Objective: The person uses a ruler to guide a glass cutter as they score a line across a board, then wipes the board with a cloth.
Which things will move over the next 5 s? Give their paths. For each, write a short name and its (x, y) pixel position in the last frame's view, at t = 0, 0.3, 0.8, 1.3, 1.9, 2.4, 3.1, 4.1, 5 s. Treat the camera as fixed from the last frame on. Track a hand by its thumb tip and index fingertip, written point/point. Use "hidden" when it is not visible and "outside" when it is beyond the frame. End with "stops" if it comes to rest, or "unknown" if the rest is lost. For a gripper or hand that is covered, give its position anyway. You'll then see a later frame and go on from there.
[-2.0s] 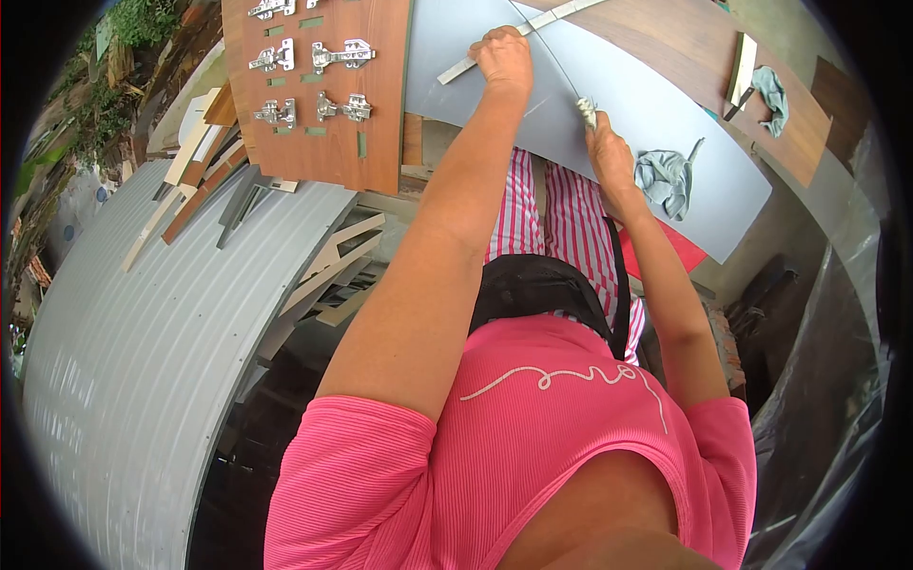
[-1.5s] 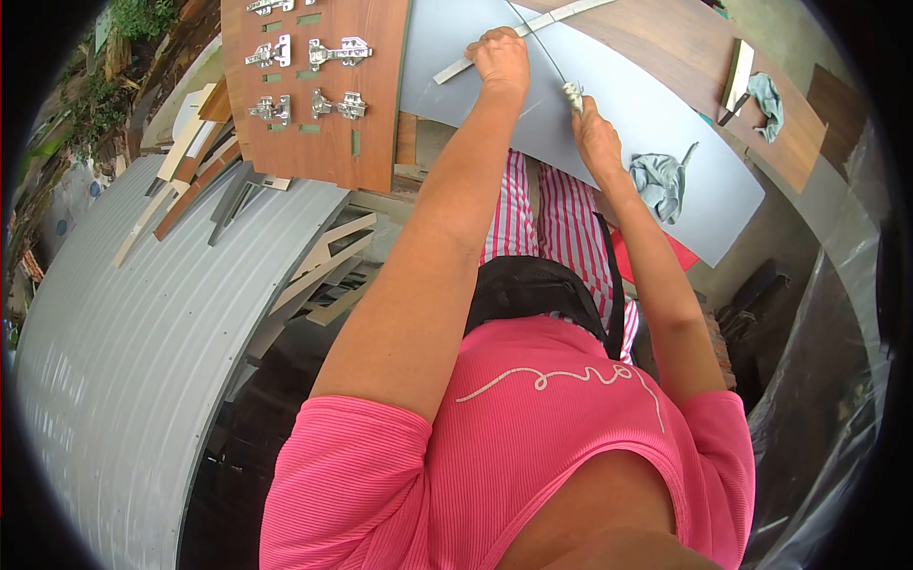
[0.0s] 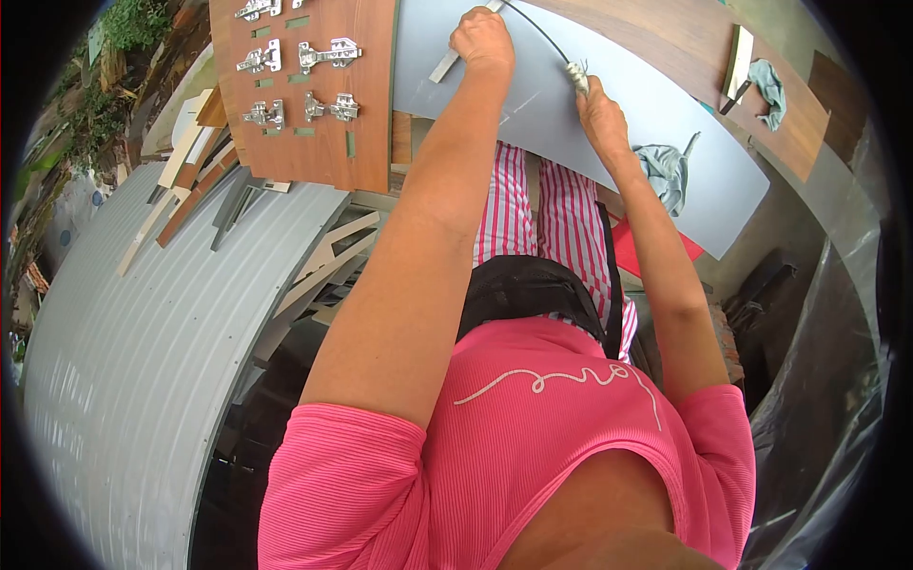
thin saw blade with white wrapped handle: (562, 56) (565, 94) (552, 71) (559, 70) (546, 47) (555, 81) (531, 28) (545, 52) (549, 64)
long silver metal strip: (492, 9) (525, 27) (523, 28) (505, 11) (520, 25) stops
left hand: (484, 36)/(475, 27) (494, 48)/(490, 38) (495, 50)/(488, 35) (488, 35)/(480, 26) (496, 46)/(492, 36) stops
right hand: (579, 97)/(589, 90) (581, 137)/(589, 131) (565, 115)/(573, 108) (569, 114)/(578, 107) (558, 85)/(564, 81) (568, 115)/(575, 108) (549, 72)/(557, 67) (559, 94)/(567, 87) (564, 104)/(572, 98)

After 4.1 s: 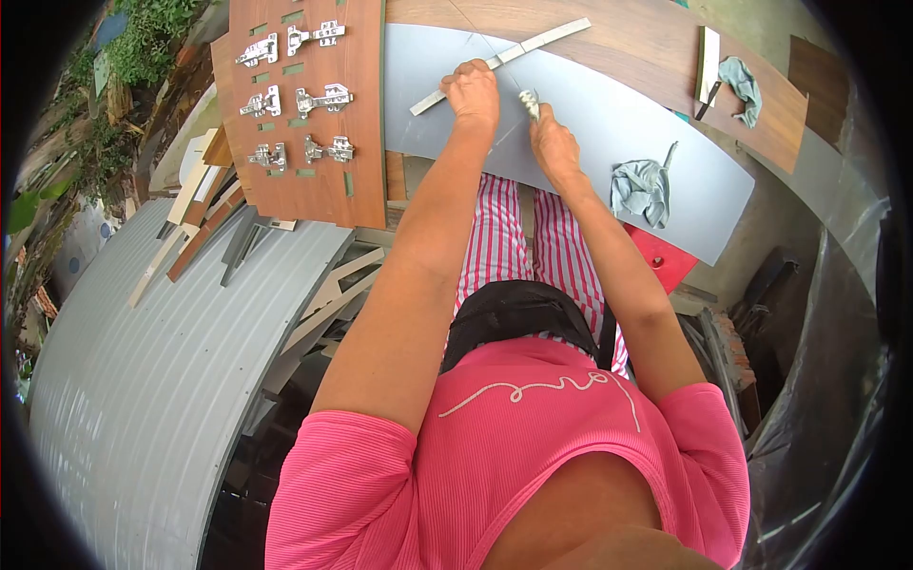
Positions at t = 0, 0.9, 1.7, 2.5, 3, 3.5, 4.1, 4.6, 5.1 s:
thin saw blade with white wrapped handle: (518, 84) (524, 95) (502, 62) (499, 56) (503, 62) (522, 89) (536, 114) (517, 85) (515, 77)
long silver metal strip: (498, 60) (498, 60) (497, 60) (497, 61) (496, 58) (496, 59) (495, 59) (441, 98) (436, 97)
right hand: (535, 123)/(542, 115) (540, 132)/(548, 125) (523, 106)/(533, 97) (522, 99)/(530, 92) (521, 98)/(529, 89) (539, 125)/(548, 117) (547, 155)/(555, 148) (530, 120)/(540, 111) (521, 100)/(531, 89)

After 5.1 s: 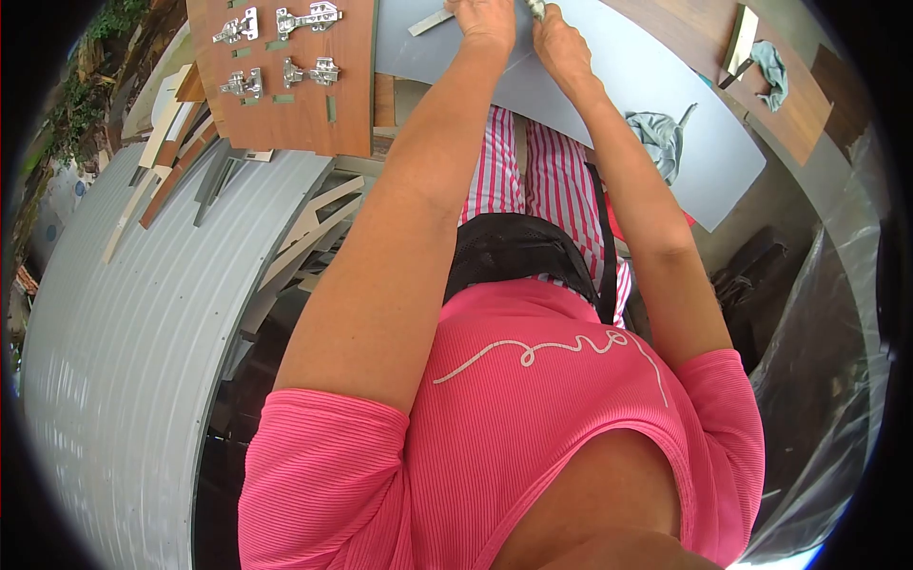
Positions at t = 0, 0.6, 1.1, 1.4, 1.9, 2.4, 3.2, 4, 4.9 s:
thin saw blade with white wrapped handle: (535, 6) (540, 18) (548, 36) (534, 6) (539, 20) (551, 41) (541, 20) outside (535, 6)
long silver metal strip: (439, 17) (439, 19) (439, 18) (438, 18) (440, 17) (439, 18) outside stops
right hand: (538, 30)/(551, 20) (544, 47)/(556, 39) (555, 65)/(565, 61) (534, 23)/(547, 16) (549, 52)/(560, 45) (559, 71)/(571, 62) (557, 59)/(564, 54) (541, 31)/(549, 22) (545, 46)/(557, 38)

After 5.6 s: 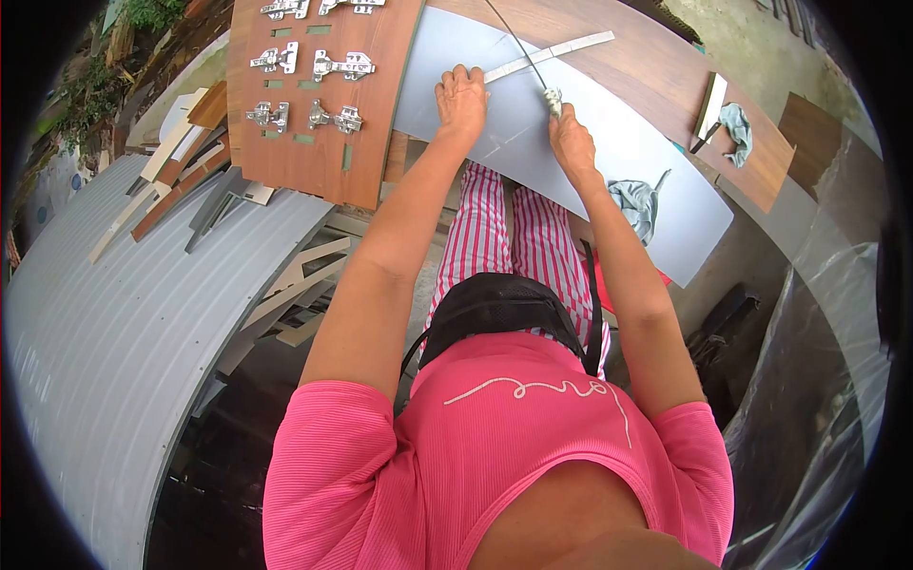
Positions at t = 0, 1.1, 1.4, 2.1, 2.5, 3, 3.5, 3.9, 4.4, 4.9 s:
thin saw blade with white wrapped handle: (544, 84) (569, 80) (549, 105) (541, 113) (540, 113) (538, 109) (541, 113) (540, 110) (546, 117) (531, 96)
long silver metal strip: (525, 61) (536, 75) (540, 74) (543, 73) (540, 73) (539, 73) (537, 74) stops
left hand: (485, 94)/(477, 76) (493, 98)/(495, 90) (501, 97)/(501, 87) (491, 71)/(467, 55) (492, 61)/(464, 43) unknown
right hand: (552, 120)/(563, 115) (573, 121)/(588, 114) (555, 144)/(567, 135) (543, 146)/(553, 140) (541, 146)/(553, 140) (539, 143)/(550, 137) (542, 149)/(553, 143) (541, 147)/(553, 140) (546, 153)/(557, 146) (531, 130)/(544, 127)

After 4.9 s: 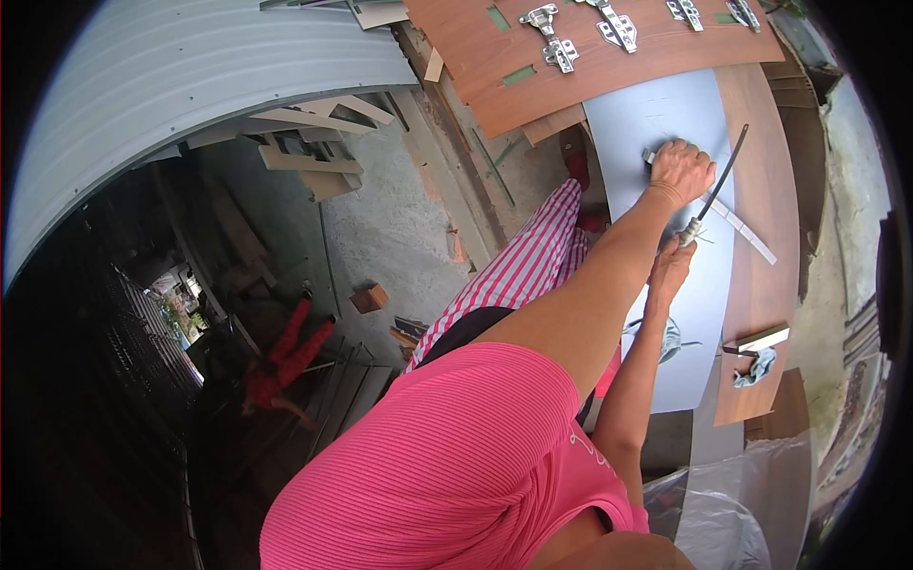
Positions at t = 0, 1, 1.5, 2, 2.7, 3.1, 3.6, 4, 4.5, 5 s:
thin saw blade with white wrapped handle: (702, 215) (688, 232) (683, 239) (692, 228) (674, 247) (680, 238) (688, 231) stops
long silver metal strip: (718, 207) (715, 206) (714, 205) (716, 206) (723, 211) (724, 214) (722, 211) (725, 213) (723, 226) (722, 221)
left hand: (710, 166)/(697, 166) (710, 165)/(696, 166) (708, 164)/(695, 165) (709, 166)/(696, 168) (713, 166)/(699, 168) (715, 169)/(700, 169) (716, 176)/(697, 170) (712, 169)/(695, 160) (690, 197)/(701, 189) (688, 190)/(693, 181)
right hand: (677, 235)/(681, 240) (661, 251)/(668, 254) (658, 257)/(666, 260) (665, 247)/(669, 250) (653, 267)/(661, 270) (660, 268)/(666, 271) (665, 261)/(666, 263) (664, 262)/(665, 263) (650, 252)/(653, 255) (650, 255)/(652, 253)

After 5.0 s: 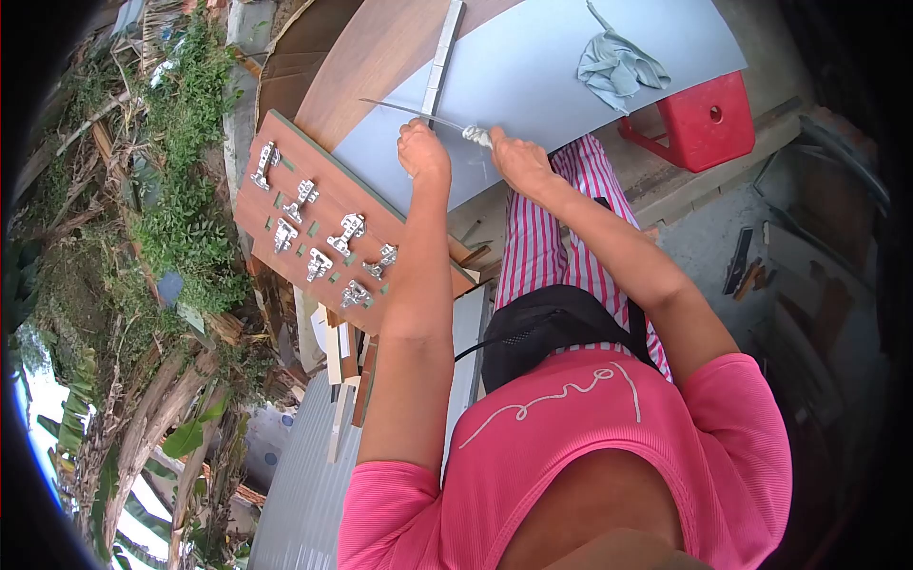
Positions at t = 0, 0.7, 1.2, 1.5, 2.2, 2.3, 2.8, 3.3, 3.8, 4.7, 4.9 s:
thin saw blade with white wrapped handle: (458, 127) (438, 119) (457, 126) (426, 115) (481, 141) (471, 139) (460, 135) (436, 122) (428, 117) (426, 118) (481, 150)
right hand: (502, 148)/(502, 143) (487, 137)/(485, 131) (505, 143)/(501, 136) (476, 130)/(472, 123) (529, 158)/(526, 153) (520, 161)/(515, 155) (506, 156)/(503, 148) (484, 141)/(481, 133) (478, 140)/(477, 132) (477, 137)/(475, 132) (522, 168)/(519, 161)

